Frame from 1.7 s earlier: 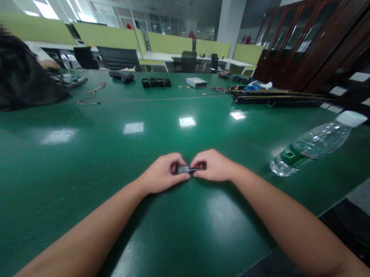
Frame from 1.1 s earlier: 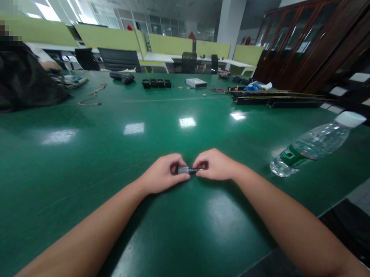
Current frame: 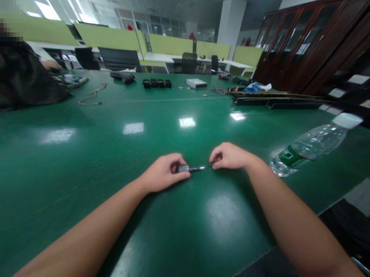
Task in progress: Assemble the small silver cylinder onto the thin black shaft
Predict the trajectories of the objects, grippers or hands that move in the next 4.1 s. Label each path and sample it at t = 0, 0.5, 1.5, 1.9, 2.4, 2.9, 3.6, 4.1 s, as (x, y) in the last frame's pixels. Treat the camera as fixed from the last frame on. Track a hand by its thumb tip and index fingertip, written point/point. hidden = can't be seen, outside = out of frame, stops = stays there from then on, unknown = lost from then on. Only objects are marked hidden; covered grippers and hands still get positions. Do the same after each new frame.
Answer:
small dark translucent cap: (213, 163) (200, 165) (198, 167) (198, 168) (200, 167) (203, 167) (209, 165) (196, 167)
right hand: (214, 169)/(209, 166) (197, 172)/(195, 168) (195, 174)/(191, 171) (195, 173)/(192, 171) (198, 173)/(194, 170) (201, 173)/(198, 170) (208, 171)/(204, 169) (192, 173)/(189, 170)

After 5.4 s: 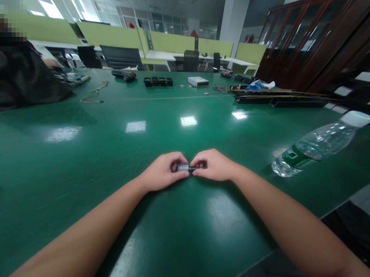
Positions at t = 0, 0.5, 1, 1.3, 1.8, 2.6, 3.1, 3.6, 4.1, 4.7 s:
small dark translucent cap: (197, 167) (199, 167) (205, 167) (207, 167) (212, 165) (195, 165) (196, 166) (196, 166) (197, 167) (202, 167)
right hand: (195, 174)/(191, 170) (198, 173)/(194, 170) (204, 173)/(199, 170) (206, 173)/(201, 170) (213, 172)/(209, 168) (193, 171)/(189, 167) (194, 172)/(190, 168) (194, 172)/(190, 169) (196, 172)/(191, 169) (200, 172)/(196, 169)

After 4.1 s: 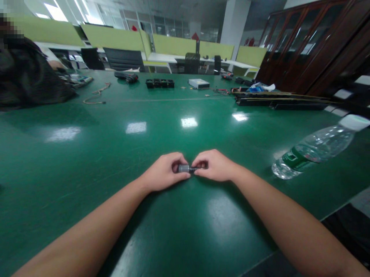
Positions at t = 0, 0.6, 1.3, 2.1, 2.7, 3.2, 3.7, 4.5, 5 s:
small dark translucent cap: (198, 168) (203, 168) (205, 168) (197, 167) (197, 168) (199, 167) (203, 167) (211, 164) (196, 167)
right hand: (197, 173)/(192, 170) (201, 173)/(197, 170) (202, 175)/(199, 171) (194, 172)/(190, 169) (195, 172)/(192, 170) (198, 172)/(194, 169) (201, 172)/(198, 169) (211, 169)/(207, 165) (194, 172)/(192, 169)

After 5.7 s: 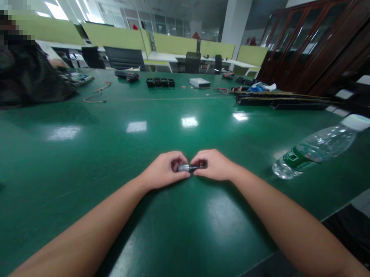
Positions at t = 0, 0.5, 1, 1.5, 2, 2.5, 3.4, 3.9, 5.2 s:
small dark translucent cap: (198, 167) (198, 166) (198, 167) (196, 167) (197, 167) (201, 166) (208, 164) (196, 166) (198, 168)
right hand: (195, 173)/(191, 167) (197, 174)/(192, 166) (199, 178)/(188, 165) (194, 173)/(189, 168) (195, 172)/(192, 168) (200, 172)/(196, 169) (205, 170)/(203, 166) (193, 172)/(189, 167) (196, 173)/(193, 169)

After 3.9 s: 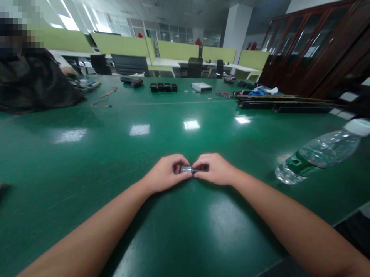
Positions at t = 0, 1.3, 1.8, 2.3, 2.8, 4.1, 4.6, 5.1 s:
small dark translucent cap: (199, 170) (201, 171) (202, 171) (205, 170) (208, 169) (197, 168) (199, 170) (200, 170)
right hand: (195, 175)/(192, 171) (199, 177)/(195, 172) (201, 175)/(198, 172) (203, 174)/(201, 171) (206, 173)/(204, 171) (193, 175)/(190, 166) (196, 175)/(192, 173) (198, 174)/(194, 173)

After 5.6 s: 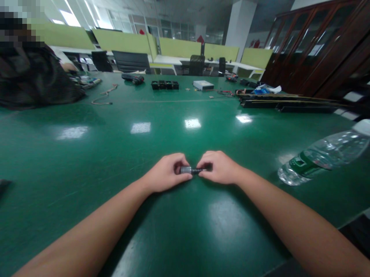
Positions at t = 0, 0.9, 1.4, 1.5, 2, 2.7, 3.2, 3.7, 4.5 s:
small dark translucent cap: (203, 170) (208, 169) (215, 166) (215, 167) (198, 170) (200, 171) (201, 171) (205, 171) (213, 168)
right hand: (201, 174)/(198, 172) (206, 174)/(204, 172) (214, 172)/(212, 168) (213, 172)/(211, 168) (196, 175)/(194, 172) (197, 176)/(193, 173) (199, 175)/(196, 173) (203, 175)/(200, 173) (214, 174)/(211, 171)

